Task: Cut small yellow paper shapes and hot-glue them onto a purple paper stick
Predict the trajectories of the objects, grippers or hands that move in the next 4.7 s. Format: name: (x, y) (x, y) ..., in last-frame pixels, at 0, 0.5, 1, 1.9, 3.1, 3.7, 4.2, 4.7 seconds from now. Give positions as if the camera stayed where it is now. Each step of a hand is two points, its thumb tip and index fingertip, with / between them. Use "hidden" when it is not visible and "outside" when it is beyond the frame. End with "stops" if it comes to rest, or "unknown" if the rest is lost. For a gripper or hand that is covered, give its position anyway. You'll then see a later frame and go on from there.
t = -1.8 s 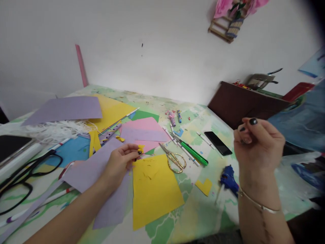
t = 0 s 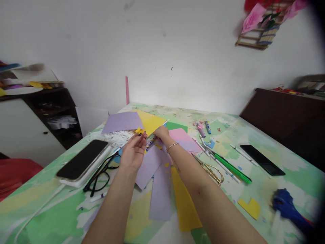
small yellow paper bow shape: (140, 131) (147, 136) (166, 141) (175, 151) (186, 132) (188, 133) (189, 131) (193, 134)
purple dotted paper stick: (151, 142) (172, 123) (195, 131) (205, 145) (200, 157) stops
yellow paper strip: (154, 139) (165, 130) (163, 175) stops
left hand: (141, 136)/(139, 132) (148, 138)/(145, 135) (168, 144)/(164, 142) (178, 153)/(174, 149) (186, 135)/(181, 129) (189, 136)/(186, 130) (191, 136)/(187, 128) (196, 139)/(192, 129)
right hand: (152, 129)/(154, 127) (188, 113)/(188, 113) (211, 134)/(211, 139) (218, 130)/(214, 138) (189, 161)/(186, 160) (191, 162)/(185, 160) (191, 161)/(188, 163) (191, 161)/(189, 164)

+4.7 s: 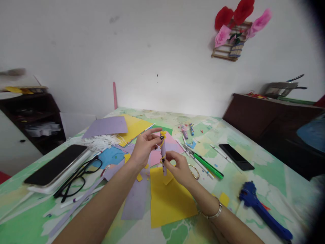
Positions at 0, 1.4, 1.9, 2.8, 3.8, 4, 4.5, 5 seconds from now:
small yellow paper bow shape: (163, 134) (168, 143) (173, 147) (172, 148) (171, 150) (173, 149) (170, 154) (165, 157)
purple dotted paper stick: (164, 155) (161, 166) (164, 170) (162, 172) (159, 175) (158, 177) (158, 182) (158, 182)
left hand: (164, 138)/(163, 130) (171, 146)/(166, 144) (174, 151)/(171, 148) (175, 155)/(169, 143) (173, 154)/(171, 145) (169, 156)/(167, 148) (171, 154)/(171, 153) (170, 158)/(167, 155)
right hand: (164, 160)/(162, 162) (174, 148)/(174, 147) (175, 149)/(175, 148) (174, 151)/(175, 151) (174, 152)/(173, 152) (175, 152)/(174, 152) (173, 156)/(172, 157) (241, 186)/(248, 177)

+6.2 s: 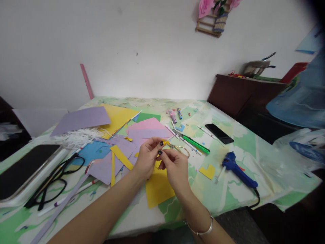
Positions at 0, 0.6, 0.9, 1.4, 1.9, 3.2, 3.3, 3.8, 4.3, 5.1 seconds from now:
small yellow paper bow shape: (164, 144) (159, 139) (158, 137) (164, 147) (160, 158) (162, 159) stops
blue hot glue gun: (236, 169) (236, 169) (236, 169) (234, 167) hidden (205, 177) (204, 177) (204, 178) (206, 177) (226, 183)
left hand: (166, 144)/(163, 142) (160, 138)/(157, 137) (159, 137)/(156, 135) (167, 148)/(164, 145) (167, 160)/(160, 157) (169, 156)/(162, 157) stops
right hand: (160, 151)/(156, 156) (180, 173)/(177, 181) (225, 236)/outside (235, 173)/(239, 170) unknown

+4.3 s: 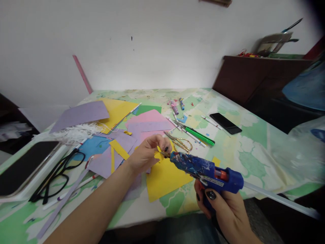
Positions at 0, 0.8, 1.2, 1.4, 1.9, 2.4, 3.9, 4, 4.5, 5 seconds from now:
small yellow paper bow shape: (159, 154) (161, 154) (158, 150) (142, 137) (138, 125) (138, 124) (143, 121) stops
purple dotted paper stick: (149, 170) (149, 170) (149, 170) (149, 170) (149, 170) (142, 153) (145, 135) stops
blue hot glue gun: (209, 174) (235, 180) (249, 184) (240, 156) (239, 164) stops
left hand: (167, 151)/(159, 152) (167, 151)/(159, 152) (164, 149)/(158, 148) (151, 139)/(146, 136) (144, 126)/(140, 122) (141, 127)/(137, 124) (141, 120)/(141, 119) (141, 120)/(140, 119) (141, 120)/(140, 119) (141, 119)/(138, 120)

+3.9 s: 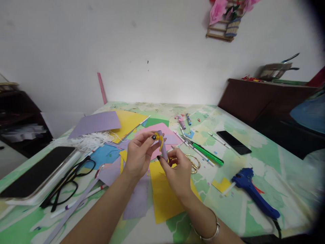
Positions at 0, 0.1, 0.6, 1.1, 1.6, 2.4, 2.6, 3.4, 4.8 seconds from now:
purple dotted paper stick: (164, 152) (163, 151) (163, 152) (163, 152) (162, 152) (159, 161) (158, 161) (158, 159) (159, 159)
left hand: (156, 136)/(156, 134) (156, 136)/(156, 134) (156, 135)/(155, 135) (156, 135)/(153, 135) (156, 135)/(153, 135) (152, 134)/(150, 132) stops
right hand: (162, 157)/(167, 160) (161, 156)/(167, 160) (161, 157)/(167, 161) (161, 158)/(167, 162) (160, 158)/(167, 162) (155, 159)/(163, 162) stops

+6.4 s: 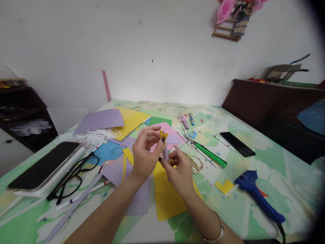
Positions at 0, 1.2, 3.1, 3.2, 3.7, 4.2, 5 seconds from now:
small yellow paper bow shape: (164, 135) (165, 135) (177, 145) stops
purple dotted paper stick: (166, 157) (166, 156) (174, 177) stops
blue hot glue gun: (255, 192) (255, 192) hidden (226, 182) (222, 179) (221, 179) (223, 181)
left hand: (165, 139)/(161, 137) (166, 138)/(161, 137) (177, 148)/(172, 145) stops

